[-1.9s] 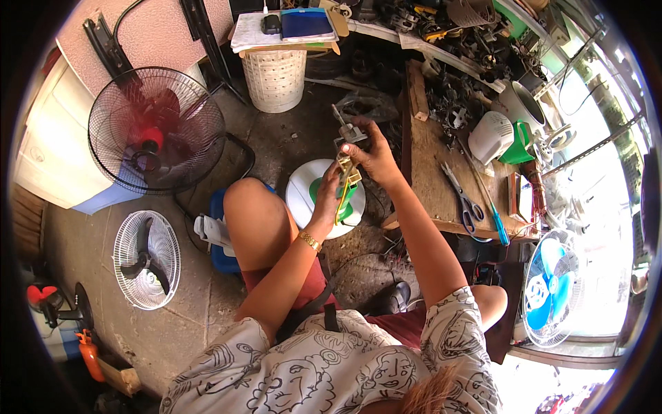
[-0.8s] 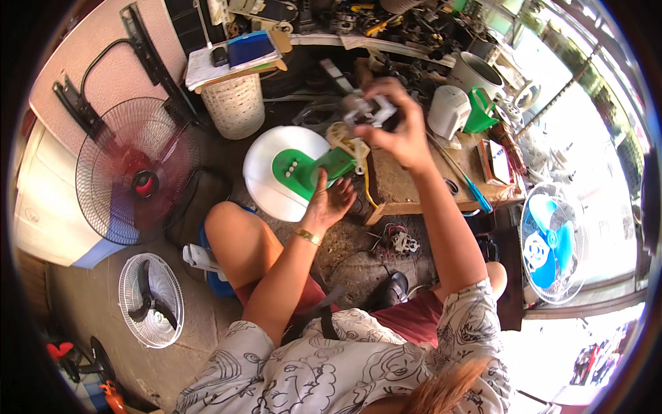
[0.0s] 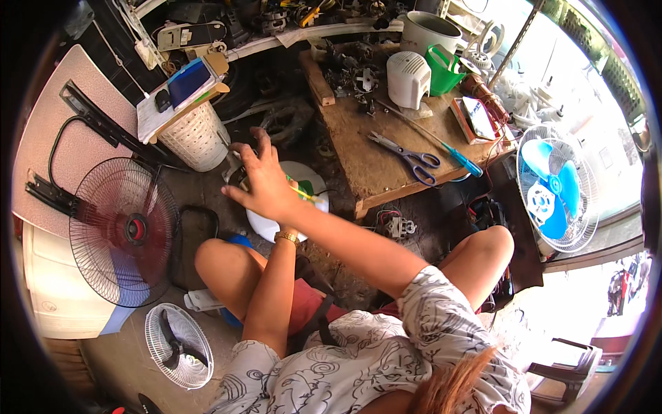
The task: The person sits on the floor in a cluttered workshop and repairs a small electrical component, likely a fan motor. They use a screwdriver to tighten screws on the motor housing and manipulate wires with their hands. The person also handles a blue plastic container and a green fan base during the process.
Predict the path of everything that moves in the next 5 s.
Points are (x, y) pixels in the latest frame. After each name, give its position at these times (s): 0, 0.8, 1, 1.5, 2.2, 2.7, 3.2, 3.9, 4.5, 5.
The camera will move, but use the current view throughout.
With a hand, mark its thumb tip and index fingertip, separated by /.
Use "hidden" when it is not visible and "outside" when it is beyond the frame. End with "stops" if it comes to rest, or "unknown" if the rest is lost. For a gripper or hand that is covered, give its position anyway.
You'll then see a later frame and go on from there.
metal fan motor with cream plastic bracket: (242, 171) (262, 179) (255, 180) (240, 174) (242, 174) (248, 176) (245, 177) (247, 180) stops
green and white fan base with yellow cord: (293, 199) (304, 208) (304, 209) (297, 205) (297, 205) (298, 206) (297, 205) stops
long blue-handled screwdriver: (439, 142) (430, 142) (429, 155) (354, 251) (346, 250) (350, 226) (349, 235) (359, 241) (348, 232) (351, 233)
left hand: (284, 183)/(268, 175) (288, 215)/(282, 195) (289, 210)/(279, 203) (268, 201)/(252, 186) (270, 202)/(257, 185) (272, 201)/(263, 186) stops
right hand: (227, 189)/(231, 148) (455, 168)/(459, 161) (458, 190)/(458, 179) (396, 274)/(392, 260) (384, 268)/(370, 278) (391, 257)/(393, 247) (386, 264)/(383, 249) (379, 253)/(381, 248) (370, 246)/(374, 238) (363, 247)/(367, 239)

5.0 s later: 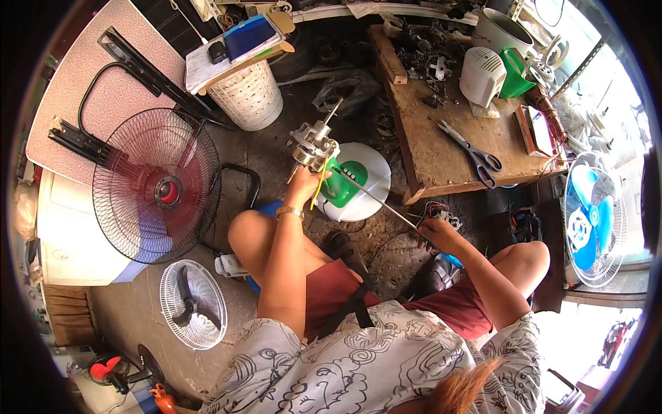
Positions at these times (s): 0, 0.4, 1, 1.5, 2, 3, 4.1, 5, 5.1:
metal fan motor with cream plastic bracket: (312, 146) (315, 147) (315, 154) (313, 153) (313, 153) (316, 149) (323, 147) (352, 129) (352, 129)
green and white fan base with yellow cord: (351, 180) (350, 180) (352, 182) (351, 182) (351, 182) (350, 182) (351, 183) (338, 175) (338, 175)
long blue-handled screwdriver: (405, 220) (404, 224) (397, 222) (395, 220) (396, 217) (404, 233) (411, 216) (429, 210) (431, 215)
left hand: (333, 173)/(324, 158) (333, 174)/(326, 161) (332, 180)/(326, 165) (322, 208)/(326, 208) (365, 190)/(366, 194) (339, 181)/(321, 169) (337, 173)/(333, 160) (340, 191)/(325, 181) (338, 195)/(326, 189)
right hand: (415, 237)/(419, 229) (406, 234)/(408, 231) (401, 230)/(406, 225) (399, 230)/(404, 216) (408, 226)/(411, 221) (413, 237)/(411, 245) (420, 223)/(422, 218) (438, 231)/(434, 222) (438, 235)/(435, 226)

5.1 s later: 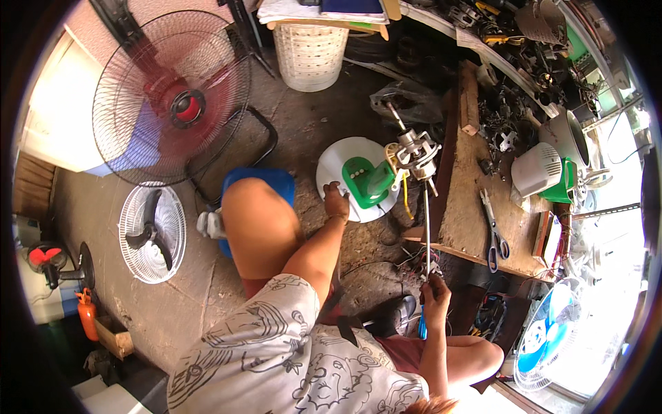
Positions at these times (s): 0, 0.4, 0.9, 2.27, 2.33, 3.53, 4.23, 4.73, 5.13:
metal fan motor with cream plastic bracket: (416, 154) (416, 154) (411, 153) (406, 145) (410, 146) (426, 158) (424, 152) (429, 156) (439, 159)
green and white fan base with yellow cord: (359, 179) (359, 179) (360, 180) (355, 193) (357, 193) (365, 195) (363, 201) (358, 198) (359, 193)
long blue-handled screwdriver: (427, 264) (435, 267) (435, 287) (384, 267) (387, 262) (388, 262) (385, 274) (351, 284) (351, 284)
left hand: (346, 194)/(337, 183) (343, 188)/(343, 183) (386, 186)/(388, 153) (384, 172)/(381, 154) (386, 172)/(382, 153) (384, 168)/(378, 153) (383, 162)/(379, 149) (387, 170)/(381, 158) (394, 178)/(387, 158)
right hand: (425, 285)/(425, 275) (427, 294)/(427, 286) (423, 305)/(423, 292) (375, 257)/(376, 236) (376, 253)/(377, 232) (372, 268)/(375, 255) (378, 287)/(379, 280) (398, 241)/(411, 233) (420, 172)/(440, 118)

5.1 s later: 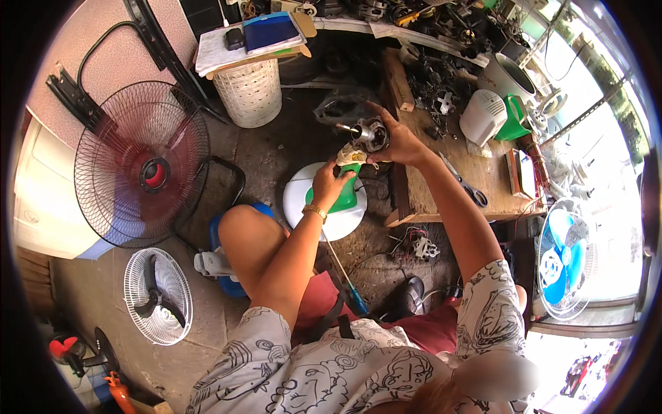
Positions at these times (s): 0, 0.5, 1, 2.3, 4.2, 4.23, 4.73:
metal fan motor with cream plastic bracket: (369, 136) (370, 138) (367, 136) (477, 107) (507, 151) (507, 151) (520, 166)
green and white fan base with yellow cord: (328, 199) (325, 200) (327, 200) (330, 201) (341, 202) (341, 203) (336, 200)
left hand: (354, 174)/(342, 159) (353, 174)/(344, 159) (359, 175)/(347, 158) (360, 177)/(349, 153) (364, 148)/(356, 147) (362, 148)/(354, 146) (367, 131)/(369, 123)
right hand: (370, 158)/(370, 106) (368, 155)/(372, 125) (366, 149)/(373, 123) (471, 116)/(488, 92) (520, 141)/(511, 141) (518, 142)/(509, 141) (533, 175)/(519, 164)

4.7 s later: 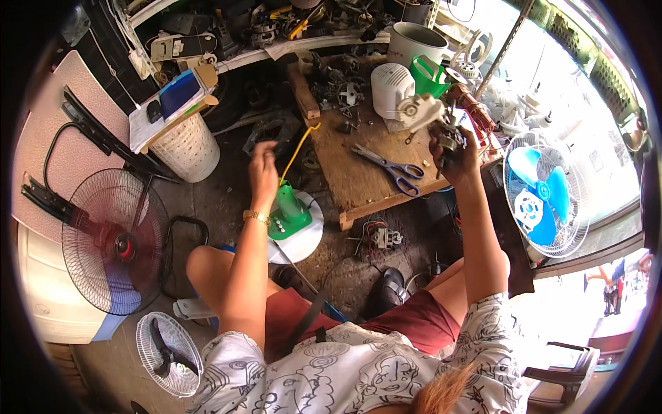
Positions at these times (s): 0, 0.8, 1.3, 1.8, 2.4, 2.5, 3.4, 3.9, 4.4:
metal fan motor with cream plastic bracket: (443, 124) (434, 178) (362, 184) (350, 161) (359, 154) (359, 151) (359, 161) (360, 157) (366, 150)
long blue-handled screwdriver: (310, 287) (310, 287) (310, 287) (310, 287) (315, 290) (325, 283) (495, 83) (468, 63) (445, 44)
left hand: (276, 153)/(277, 145) (393, 161)/(405, 137) (370, 188)/(376, 172) (354, 163)/(357, 148) (367, 152)/(364, 140) (369, 150)/(366, 138) (368, 161)/(363, 152) (369, 157)/(365, 147) (375, 153)/(368, 143)
right hand: (462, 127)/(441, 123) (455, 173)/(435, 170) (379, 164)/(355, 168) (365, 196)/(368, 184) (336, 312)/(338, 306) (342, 300)/(344, 291) unknown

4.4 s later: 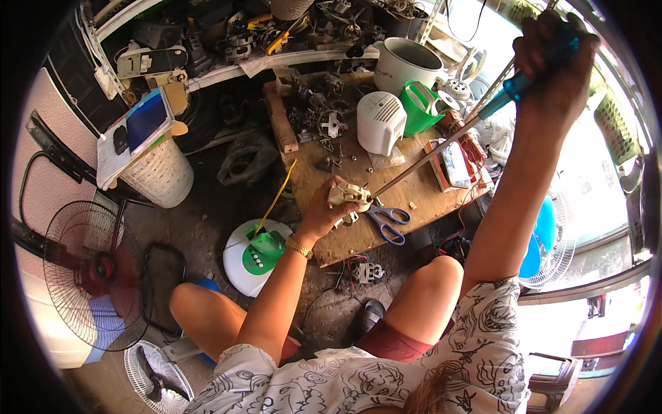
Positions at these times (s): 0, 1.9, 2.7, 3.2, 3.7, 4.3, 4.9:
metal fan motor with cream plastic bracket: (348, 200) (350, 189) (361, 197) (350, 195) (355, 280) (362, 305) (368, 308)
long blue-handled screwdriver: (471, 123) (467, 119) (476, 135) (481, 144) (466, 232) (432, 324) (438, 317)
left hand: (357, 204)/(349, 190) (369, 206)/(360, 186) (369, 221)/(365, 202) (363, 211)/(356, 197) (367, 275)/(360, 263) (366, 296)/(365, 291) (348, 296)/(363, 278)
right hand: (603, 63)/(563, 16) (577, 34)/(556, 24) unknown

